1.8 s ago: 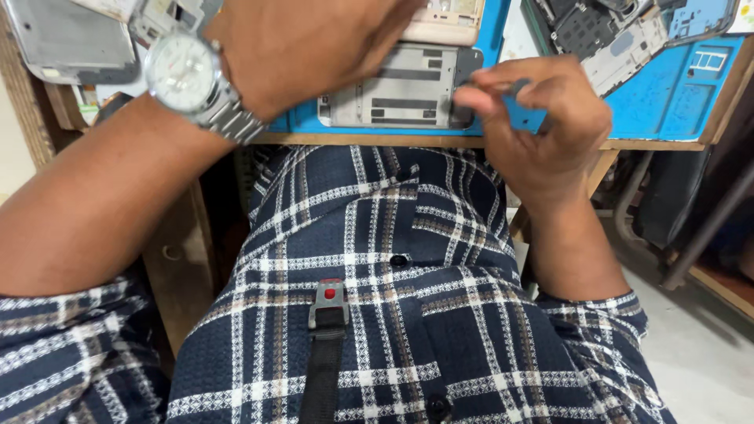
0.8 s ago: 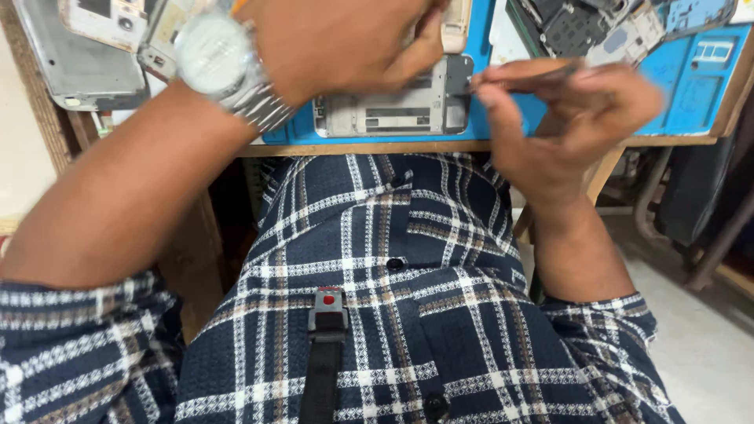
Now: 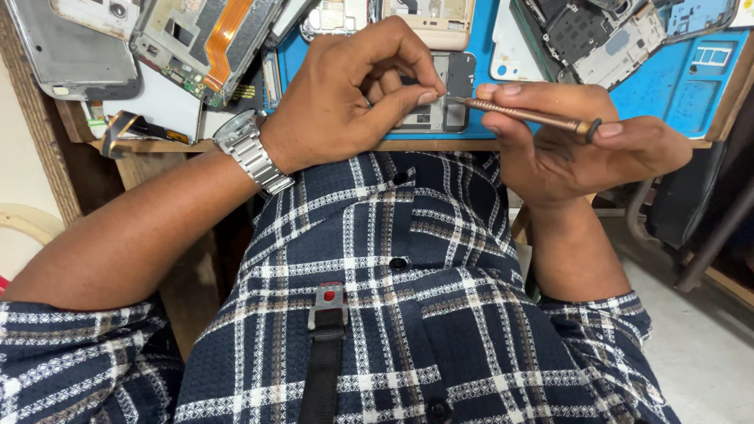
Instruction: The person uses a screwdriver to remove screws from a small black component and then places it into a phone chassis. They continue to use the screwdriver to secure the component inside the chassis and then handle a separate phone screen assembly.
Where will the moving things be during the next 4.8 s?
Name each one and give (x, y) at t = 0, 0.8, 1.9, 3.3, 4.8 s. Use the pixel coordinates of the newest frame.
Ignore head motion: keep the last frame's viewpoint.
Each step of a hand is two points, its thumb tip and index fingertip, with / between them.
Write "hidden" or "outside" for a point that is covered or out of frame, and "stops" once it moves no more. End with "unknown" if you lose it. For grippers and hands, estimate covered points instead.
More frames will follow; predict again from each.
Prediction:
copper-colored precision screwdriver: (527, 115) (517, 115) (546, 68) (516, 79) (513, 84)
left hand: (431, 93)/(423, 81) (435, 96)/(428, 84) (437, 148)/(439, 125) (435, 150)/(449, 127) (435, 148)/(446, 126)
right hand: (488, 109)/(564, 105) (484, 113)/(574, 118) (508, 72)/(607, 74) (489, 75)/(570, 91) (484, 77)/(567, 96)

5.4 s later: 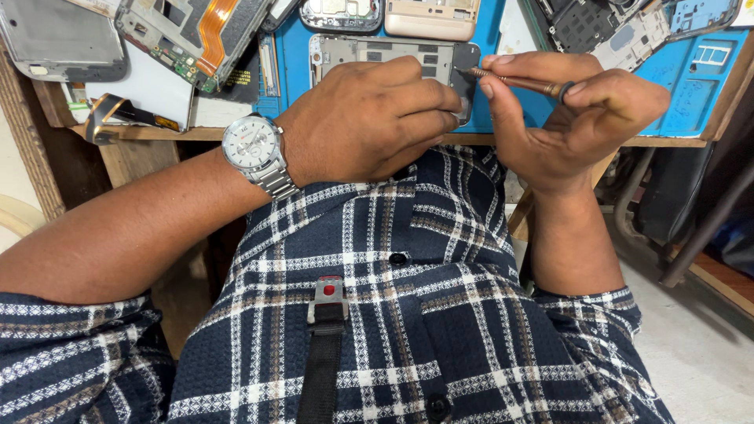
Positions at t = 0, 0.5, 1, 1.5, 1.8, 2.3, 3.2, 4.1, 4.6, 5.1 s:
copper-colored precision screwdriver: (518, 81) (518, 80) (499, 72) (488, 48) (481, 72) (495, 50) (499, 46) (547, 49) (547, 47) outside
left hand: (438, 143)/(449, 118) (439, 143)/(451, 118) (438, 142)/(451, 118) (434, 143)/(444, 120) (435, 140)/(446, 120) (433, 141)/(448, 120) (436, 143)/(447, 122) (405, 46)/outside (403, 61)/outside unknown
right hand: (489, 72)/(572, 92) (488, 72)/(570, 89) (475, 75)/(542, 77) (460, 58)/(537, 41) (458, 58)/(516, 62) (460, 60)/(537, 43) (451, 56)/(526, 44) (512, 46)/(606, 49) (520, 35)/(615, 43) outside

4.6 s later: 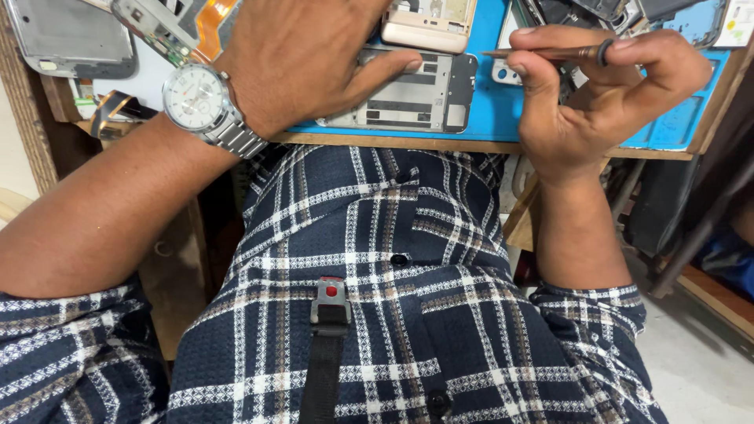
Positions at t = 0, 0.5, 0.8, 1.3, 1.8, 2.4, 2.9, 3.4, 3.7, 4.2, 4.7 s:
copper-colored precision screwdriver: (549, 53) (524, 3) (520, 4) (526, 14) (532, 22) (574, 81) (559, 88) (534, 87) (559, 77) (577, 83) (519, 120)
right hand: (523, 41)/(614, 51) outside/(549, 4) outside (479, 5)/outside (519, 29)/(556, 18) (566, 75)/(650, 41) (547, 94)/(626, 93) (530, 88)/(601, 90) (553, 77)/(626, 77) (581, 86)/(655, 78) (515, 125)/(578, 113)

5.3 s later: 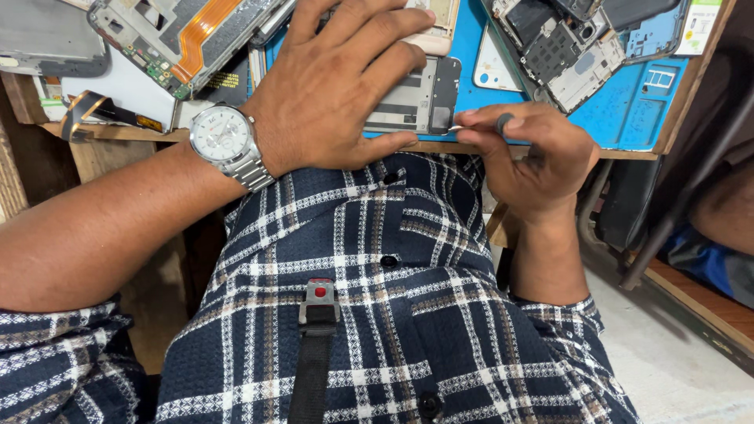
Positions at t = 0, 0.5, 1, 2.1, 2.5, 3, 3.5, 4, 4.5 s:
copper-colored precision screwdriver: (481, 126) (518, 117) (524, 125) (494, 96) (520, 90) (510, 103) (502, 66) (492, 64) (529, 47)
left hand: (405, 136)/(403, 64) (403, 140)/(405, 57) (394, 120)/(408, 61) (397, 123)/(398, 78) (406, 116)/(407, 77) (444, 140)/(440, 111) (443, 135)/(436, 111) (378, 130)/(389, 68) (356, 127)/(355, 74)
right hand: (467, 128)/(511, 120) (490, 120)/(567, 123) (508, 127)/(584, 113) (462, 117)/(546, 66) (482, 111)/(579, 62) (459, 121)/(585, 84) (464, 105)/(563, 17) (479, 91)/outside (521, 75)/outside

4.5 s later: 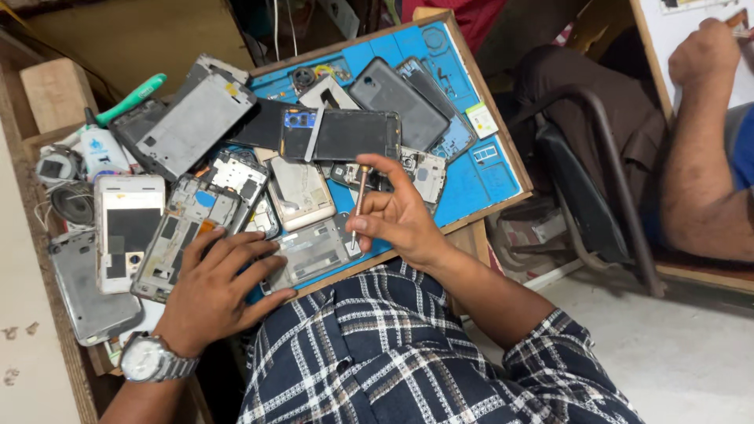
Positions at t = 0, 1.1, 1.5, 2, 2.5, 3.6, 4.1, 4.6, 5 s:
copper-colored precision screwdriver: (358, 204) (366, 200) (361, 198) (300, 275) (308, 269) (328, 205) (290, 229) (301, 214) (301, 214)
left hand: (289, 294)/(276, 265) (275, 299)/(268, 262) (282, 299)/(263, 262) (270, 302)/(249, 267) (277, 301)/(240, 256) (276, 296)/(226, 263) (284, 298)/(230, 268) (288, 303)/(231, 262) (259, 277)/(230, 260)
right hand: (357, 221)/(360, 158) (363, 217)/(370, 153) (358, 219)/(365, 152) (317, 298)/(302, 223) (320, 290)/(300, 179) (325, 210)/(343, 178) (315, 240)/(308, 215) (328, 276)/(301, 244) (324, 261)/(307, 248)

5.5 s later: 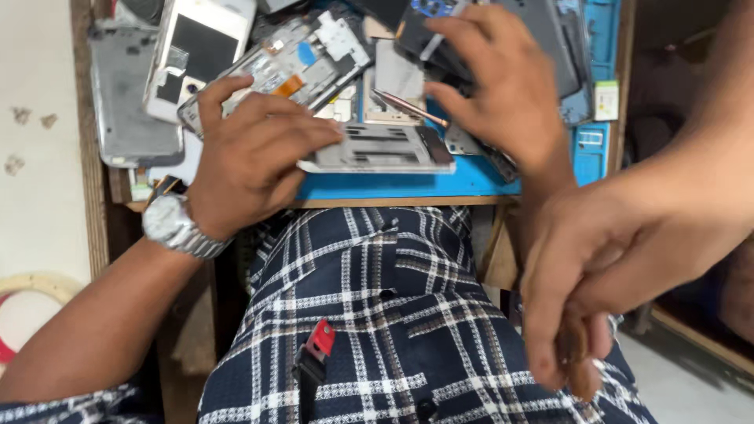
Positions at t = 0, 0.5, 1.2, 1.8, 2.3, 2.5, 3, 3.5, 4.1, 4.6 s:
phone chassis with gray metal back and black screen: (377, 147) (365, 71) (397, 108) (373, 87) (373, 87) (370, 94) (381, 110) (379, 104) stops
silver metal tweezers: (438, 38) (473, 35) (533, 97) (484, 102) (445, 106) (413, 125) (409, 118) (388, 117) (420, 95) (402, 105)
left hand: (320, 149)/(343, 134) (320, 116)/(325, 96) (361, 125)/(344, 121) (331, 121)/(310, 119) (340, 126)/(323, 120) (342, 134)/(329, 124) (344, 147)/(320, 137) (343, 144)/(317, 136) (344, 145)/(324, 133) (344, 146)/(323, 130)
right hand: (446, 93)/(452, 45) (468, 65)/(469, 54) (523, 138)/(551, 141) (622, 137)/(636, 132) (457, 129)/(467, 121) (415, 154)/(427, 136) (424, 139)/(419, 124) (413, 143)/(402, 131) (431, 138)/(412, 129) (416, 149)/(393, 138)

